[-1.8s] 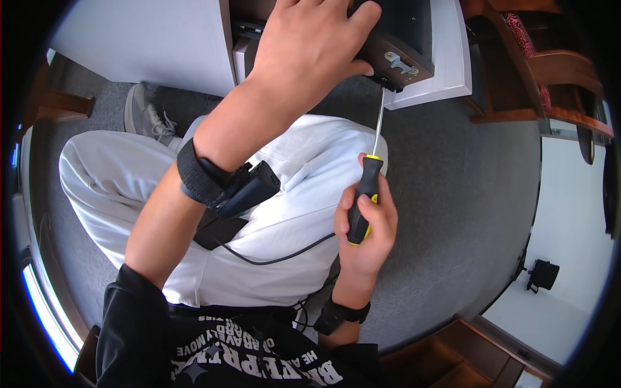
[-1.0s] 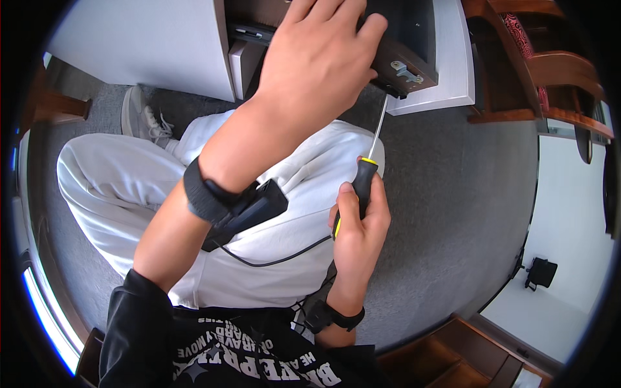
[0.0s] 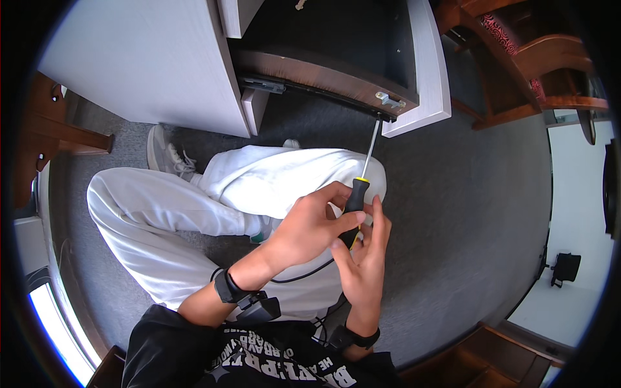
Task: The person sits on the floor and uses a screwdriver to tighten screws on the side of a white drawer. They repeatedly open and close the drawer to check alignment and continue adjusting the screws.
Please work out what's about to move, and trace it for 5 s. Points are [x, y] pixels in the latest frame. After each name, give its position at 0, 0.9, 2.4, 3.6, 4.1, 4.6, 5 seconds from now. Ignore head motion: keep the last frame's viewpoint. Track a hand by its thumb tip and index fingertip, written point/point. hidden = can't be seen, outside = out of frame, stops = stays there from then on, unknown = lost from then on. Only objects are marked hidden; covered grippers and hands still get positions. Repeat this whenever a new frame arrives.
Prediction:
black and yellow screwdriver: [357, 194] [351, 191] [355, 183] [355, 229] [358, 225] [361, 222] [363, 220]
left hand: [359, 217]/[350, 205] [133, 272]/[130, 268] [262, 288]/[255, 242] [368, 212]/[360, 210] [371, 202]/[362, 212] [376, 201]/[367, 214] [379, 203]/[367, 207]
right hand: [337, 238]/[377, 198] [346, 232]/[351, 209] [341, 224]/[355, 193] [297, 339]/[303, 330] [295, 338]/[284, 324] [282, 327]/[278, 321] [286, 320]/[288, 317]

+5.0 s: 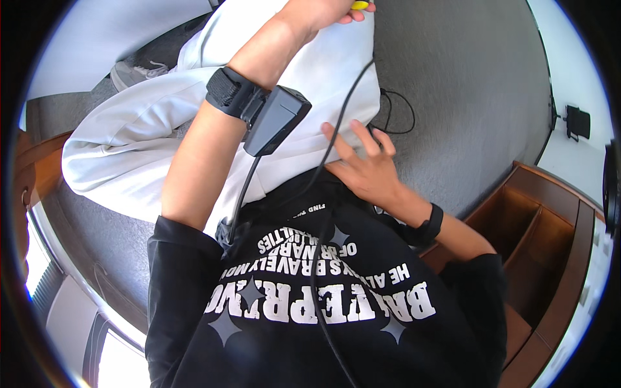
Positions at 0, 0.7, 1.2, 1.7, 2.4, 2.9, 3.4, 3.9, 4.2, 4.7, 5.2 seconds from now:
black and yellow screwdriver: [360, 5] [368, 9] [366, 10] [377, 4] outside outside outside stops
lavender smartphone: hidden hidden hidden hidden [383, 193] [459, 118] hidden hidden hidden hidden hidden
left hand: outside outside outside outside outside outside/[373, 6] [381, 0]/[368, 8] outside/[378, 10] stops
right hand: [331, 165]/[332, 160] [336, 162]/[342, 163] [340, 165]/[341, 161] [358, 201]/[357, 200] [407, 212]/[407, 203] [474, 143]/[463, 115] unknown

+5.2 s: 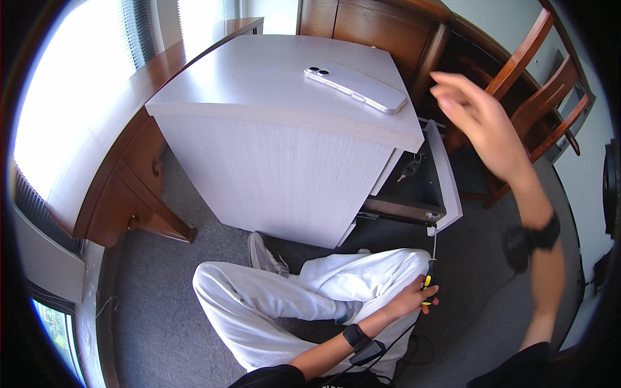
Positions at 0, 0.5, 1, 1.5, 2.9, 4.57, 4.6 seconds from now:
black and yellow screwdriver: [430, 270] [430, 270] [431, 268] [431, 275] [432, 278] [368, 285] [367, 286]
left hand: [437, 285]/[432, 288] [431, 285]/[429, 279] [430, 286]/[427, 284] [413, 223]/[427, 200] [416, 227]/[422, 206] [366, 294]/[364, 285] [365, 295]/[364, 286]
right hand: [441, 103]/[436, 80] [439, 296]/[456, 274] [429, 294]/[439, 278] [432, 300]/[439, 285] [441, 301]/[440, 287] [430, 148]/[416, 103] [424, 125]/[408, 80]

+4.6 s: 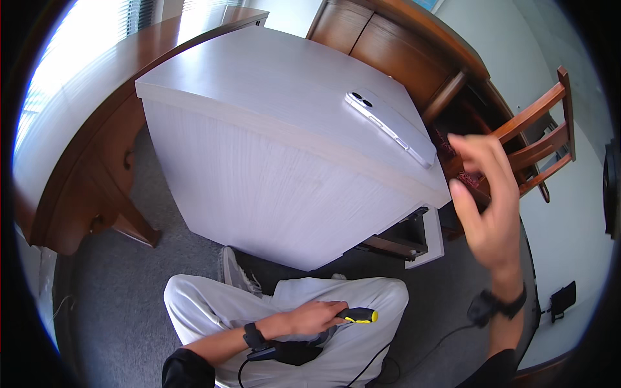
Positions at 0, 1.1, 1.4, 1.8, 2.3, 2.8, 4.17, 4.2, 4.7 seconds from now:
black and yellow screwdriver: [347, 314] [343, 315] [342, 316] [340, 317] [339, 315] [335, 318] [395, 311] [395, 311] [397, 305]
left hand: [346, 323]/[343, 314] [340, 323]/[340, 315] [340, 325]/[339, 316] [339, 325]/[338, 317] [337, 323]/[335, 315] [326, 323]/[336, 313] [389, 255]/[404, 237] stops
right hand: [460, 189]/[459, 145] [384, 125]/[393, 106] [383, 124]/[394, 105] [378, 125]/[388, 103] [391, 122]/[400, 95] [378, 336]/[378, 309] [390, 325]/[393, 313] [390, 324]/[393, 312] [393, 318]/[396, 305]

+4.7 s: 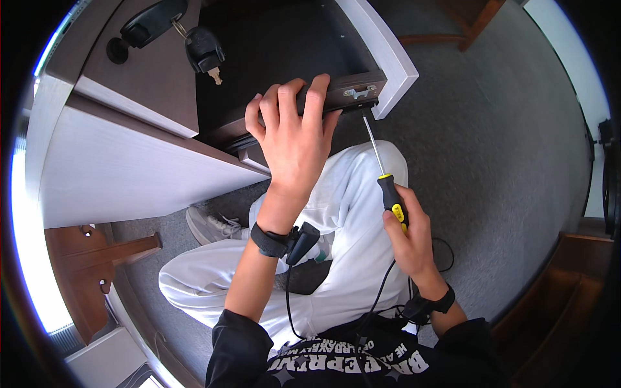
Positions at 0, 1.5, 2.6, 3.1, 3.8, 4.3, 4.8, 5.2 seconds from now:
black and yellow screwdriver: [388, 187] [381, 186] [379, 182] [393, 176] [398, 174] [402, 171] stops
left hand: [331, 114]/[325, 78] [360, 164]/[353, 158] [401, 202]/[392, 175] [402, 194]/[392, 189] [420, 189]/[413, 193] [411, 184]/[421, 179] [421, 190]/[411, 194] [424, 194]/[417, 196]
right hand: [386, 213]/[389, 187] [376, 213]/[379, 178] [370, 246]/[399, 208] [394, 222]/[407, 204] [399, 224]/[406, 213] [408, 224]/[421, 209] [417, 225]/[431, 206] [414, 222]/[422, 212]

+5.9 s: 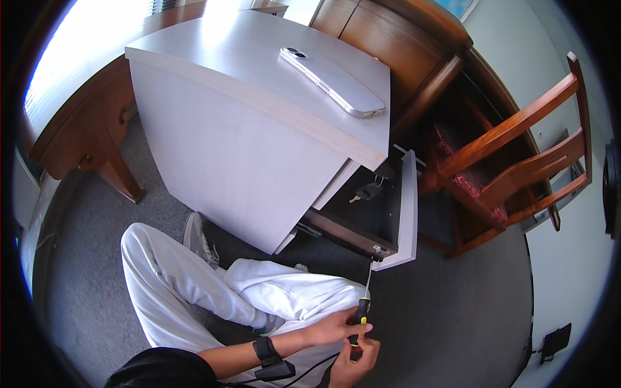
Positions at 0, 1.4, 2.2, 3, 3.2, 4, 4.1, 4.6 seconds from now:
black and yellow screwdriver: [363, 307] [359, 309] [351, 308] [348, 308] [352, 309] [358, 310] stops
left hand: [369, 326]/[360, 324] [357, 329]/[359, 312] [352, 324]/[355, 315] [353, 243]/[371, 226] stops
right hand: [348, 341]/[360, 335] [344, 341]/[375, 333] [342, 341]/[342, 331] [341, 335]/[331, 324] [360, 334]/[337, 323] [356, 334]/[354, 322] [340, 334]/[362, 321] [358, 337]/[359, 323]

